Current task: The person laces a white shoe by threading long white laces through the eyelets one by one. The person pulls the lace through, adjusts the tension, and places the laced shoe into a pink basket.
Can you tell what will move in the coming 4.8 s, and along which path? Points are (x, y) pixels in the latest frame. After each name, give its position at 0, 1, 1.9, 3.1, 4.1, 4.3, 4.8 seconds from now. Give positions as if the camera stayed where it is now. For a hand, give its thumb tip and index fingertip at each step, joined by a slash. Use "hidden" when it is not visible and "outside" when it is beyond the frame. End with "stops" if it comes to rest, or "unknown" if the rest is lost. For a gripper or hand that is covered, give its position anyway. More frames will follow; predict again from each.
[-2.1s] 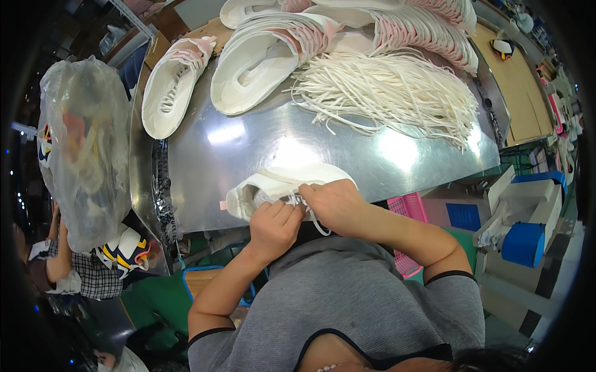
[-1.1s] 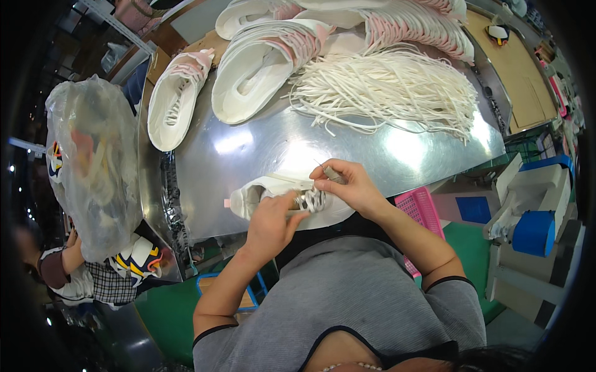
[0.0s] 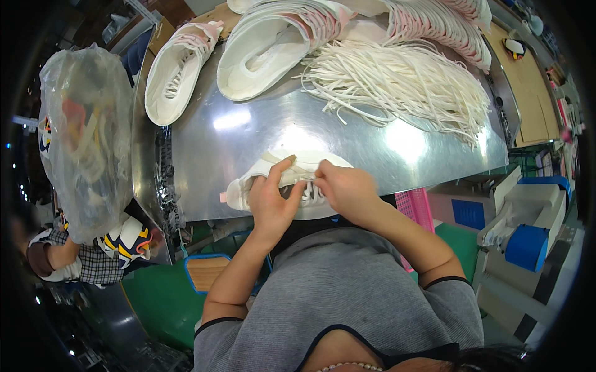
white shoe upper with pink heel tab: (289, 183) (311, 169) (301, 173) (296, 161) (302, 182) (300, 181) (296, 195)
white shoelace: (311, 190) (318, 166) (312, 163) (310, 157) (319, 183) (317, 183) (313, 192)
small metal lacing hook: (312, 174) (311, 183) hidden (320, 174) (335, 154) (332, 154) (333, 163)
left hand: (301, 184)/(290, 163) (302, 182)/(294, 156) (302, 150)/(296, 132) (303, 183)/(294, 171) (295, 193)/(306, 192) (302, 201)/(301, 201) (298, 205)/(306, 196)
right hand: (317, 185)/(319, 174) (312, 186)/(303, 175) (311, 191)/(307, 183) (318, 183)/(321, 175) (326, 157)/(325, 146) (324, 159)/(324, 148) (322, 167)/(320, 160)

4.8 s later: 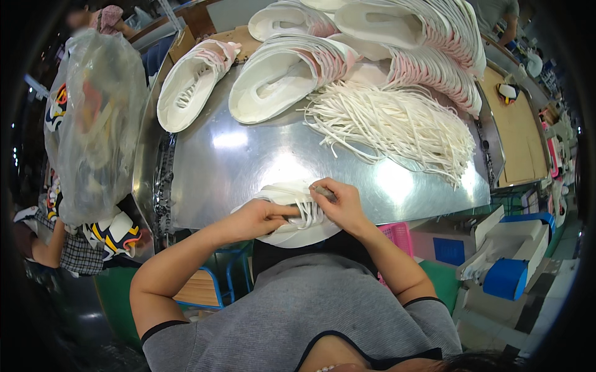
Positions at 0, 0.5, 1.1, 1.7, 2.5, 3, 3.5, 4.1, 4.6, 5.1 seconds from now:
white shoe upper with pink heel tab: (291, 214) (287, 215) (286, 210) (290, 206) (176, 114) (191, 79) stops
white shoe upper with pink heel tab: (277, 82) (277, 82) (277, 82) (277, 82) (277, 82) (279, 82) (239, 177) (247, 176) (251, 198) (259, 169)
white shoelace: (306, 213) (299, 216) (297, 212) (294, 203) (178, 117) (186, 91) stops
white shoelace: hidden hidden hidden hidden hidden hidden (318, 115) (310, 175) (295, 185) (289, 178)
small metal lacing hook: (324, 193) (322, 198) (334, 199) (329, 195) (344, 180) (350, 178) (322, 117) (304, 175) (298, 180) (308, 182)
left hand: (288, 226)/(296, 219) (284, 221)/(287, 219) (290, 208)/(298, 205) (275, 198)/(274, 188) (212, 111)/(209, 97) (239, 109)/(231, 103) (306, 208)/(308, 191) (243, 184)/(238, 172) (258, 180)/(268, 193) (263, 164)/(282, 159)
right hand: (314, 194)/(313, 188) (308, 201)/(308, 193) (317, 207)/(318, 203) (316, 202)/(319, 195) (333, 183)/(331, 183) (341, 179)/(342, 177) (310, 124)/(320, 123) (285, 186)/(284, 185) (282, 184)/(281, 184) (293, 183)/(291, 184)

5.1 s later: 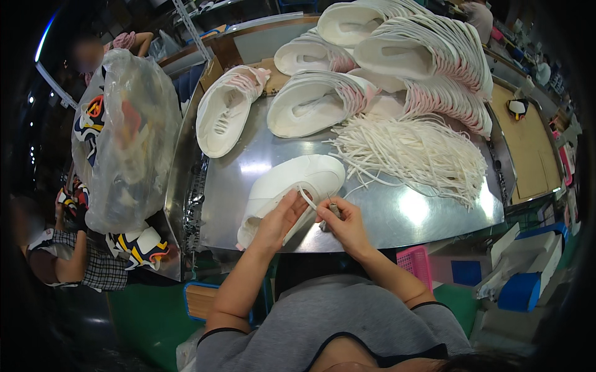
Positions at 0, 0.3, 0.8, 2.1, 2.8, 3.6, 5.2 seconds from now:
white shoe upper with pink heel tab: (289, 195) (288, 200) (286, 206) (286, 208) (260, 183) (220, 134) (305, 204)
white shoelace: (315, 205) (317, 210) (319, 223) (321, 216) (289, 188) (277, 197) (316, 201)
small metal lacing hook: (332, 208) (334, 214) (324, 209) (343, 172) (308, 193) (371, 261) (323, 216)
left hand: (292, 191)/(309, 187) (296, 199)/(307, 195) (301, 210)/(304, 204) (297, 224)/(295, 213) (282, 207)/(281, 197) (225, 166)/(220, 153) (313, 212)/(309, 209)
right hand: (319, 209)/(317, 210) (319, 215)/(318, 216) (326, 214)/(324, 206) (327, 179)/(331, 176) (290, 198)/(289, 189) (362, 265)/(363, 259) (325, 218)/(330, 218)

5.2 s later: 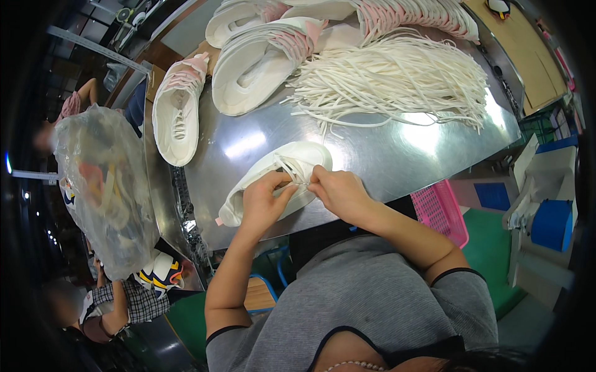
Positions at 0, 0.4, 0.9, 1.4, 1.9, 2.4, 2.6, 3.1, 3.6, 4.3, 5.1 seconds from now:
white shoe upper with pink heel tab: (277, 182) (278, 186) (273, 183) (277, 185) (282, 191) (302, 172) (295, 172) (281, 174) (288, 170) (285, 186) (293, 182)
white shoelace: (294, 171) (299, 179) (309, 197) (307, 195) (309, 194) (226, 198) (238, 190) (305, 164) (309, 177) (312, 187) (313, 193)
small metal lacing hook: (307, 184) (317, 172) (332, 152) (337, 158) (336, 161) (367, 147) (357, 153) (323, 164) (321, 162) (320, 161) (320, 180)
left hand: (294, 185)/(290, 182) (290, 199)/(290, 188) (299, 193)/(305, 192) (284, 190)/(284, 188) (293, 197)/(295, 194) (156, 223)/(154, 224) (187, 214)/(186, 212) (299, 172)/(298, 168) (289, 173)/(285, 166) (292, 170)/(299, 176) (301, 183)/(295, 175)
right hand: (310, 187)/(316, 184) (318, 195)/(322, 183) (316, 175)/(319, 145) (317, 175)/(323, 151) (318, 182)/(322, 161) (347, 159)/(349, 142) (344, 163)/(347, 143) (310, 172)/(311, 168) (305, 175)/(303, 171) (307, 172)/(311, 154) (320, 183)/(322, 178)

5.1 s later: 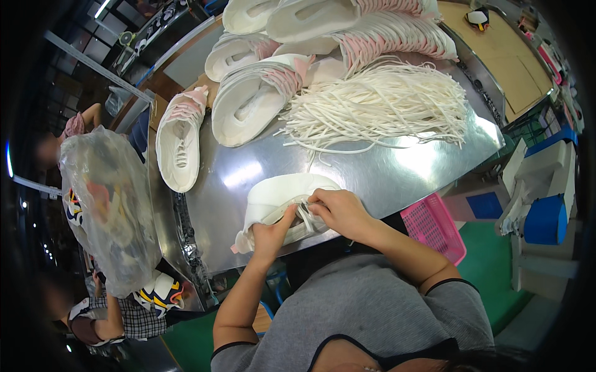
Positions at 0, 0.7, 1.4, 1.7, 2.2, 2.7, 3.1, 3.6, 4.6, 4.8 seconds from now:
white shoe upper with pink heel tab: (287, 206) (289, 212) (288, 208) (290, 204) (292, 205) (293, 207) (293, 213) (298, 221) (295, 217) (293, 213)
white shoelace: (305, 217) (310, 213) (298, 209) (307, 205) (307, 206) (308, 207) (302, 226) (319, 217) (312, 218) (306, 221)
small metal lacing hook: (311, 204) (307, 187) (303, 171) (314, 214) (309, 218) (296, 223) (309, 216) (320, 191) (313, 211) (306, 211)
left hand: (293, 208)/(289, 200) (299, 212)/(292, 201) (284, 233)/(278, 233) (297, 220)/(287, 217) (306, 228)/(298, 221) (304, 233)/(295, 230) (307, 237)/(299, 237) (310, 226)/(280, 198) (303, 216)/(283, 205) (303, 220)/(287, 207)
right hand: (311, 207)/(313, 202) (306, 184)/(304, 178) (303, 178)/(305, 169) (320, 213)/(319, 202) (313, 225)/(316, 219) (306, 220)/(305, 215) (307, 225)/(301, 218) (306, 206)/(305, 202) (317, 215)/(319, 208) (308, 215)/(312, 209)

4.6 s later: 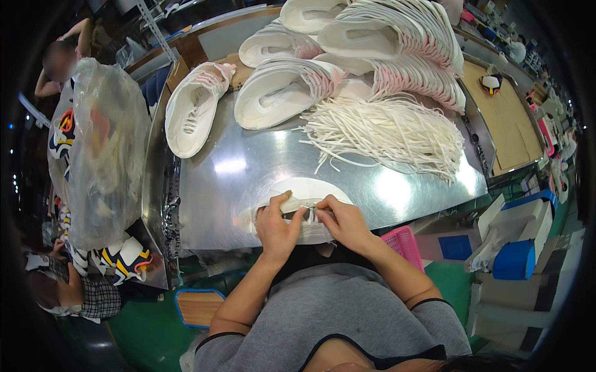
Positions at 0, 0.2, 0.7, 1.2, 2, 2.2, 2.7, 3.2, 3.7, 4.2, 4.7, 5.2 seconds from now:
white shoe upper with pink heel tab: (296, 210) (295, 206) (303, 200) (295, 201) (301, 176) (300, 193) (300, 194) (299, 195) (301, 194) (300, 198) (297, 202) (304, 202)
white shoelace: (312, 214) (306, 215) (315, 203) (305, 202) (316, 189) (316, 198) (316, 194) (316, 196) (323, 193) (316, 209) (309, 215) (320, 202)
small metal lacing hook: (315, 207) (308, 206) (334, 205) (316, 217) (328, 227) (332, 225) (322, 197) (325, 200) (335, 216) (351, 219) (313, 201) (358, 175)
left hand: (303, 211)/(287, 195) (303, 215)/(292, 198) (288, 202)/(284, 188) (299, 219)/(293, 208) (306, 202)/(306, 194) (305, 207)/(305, 196) (315, 213)/(309, 200) (318, 210)/(309, 202) (317, 212)/(307, 208) (310, 219)/(307, 215) (306, 221)/(307, 218) (312, 219)/(313, 209)
right hand: (319, 212)/(321, 207) (309, 211)/(313, 206) (327, 208)/(335, 202) (316, 223)/(323, 215) (315, 236)/(316, 236) (320, 232)/(319, 229) (321, 200)/(319, 191) (324, 204)/(327, 191) (334, 219)/(336, 216) (349, 217)/(353, 205) (318, 214)/(317, 205) (350, 172)/(344, 168)

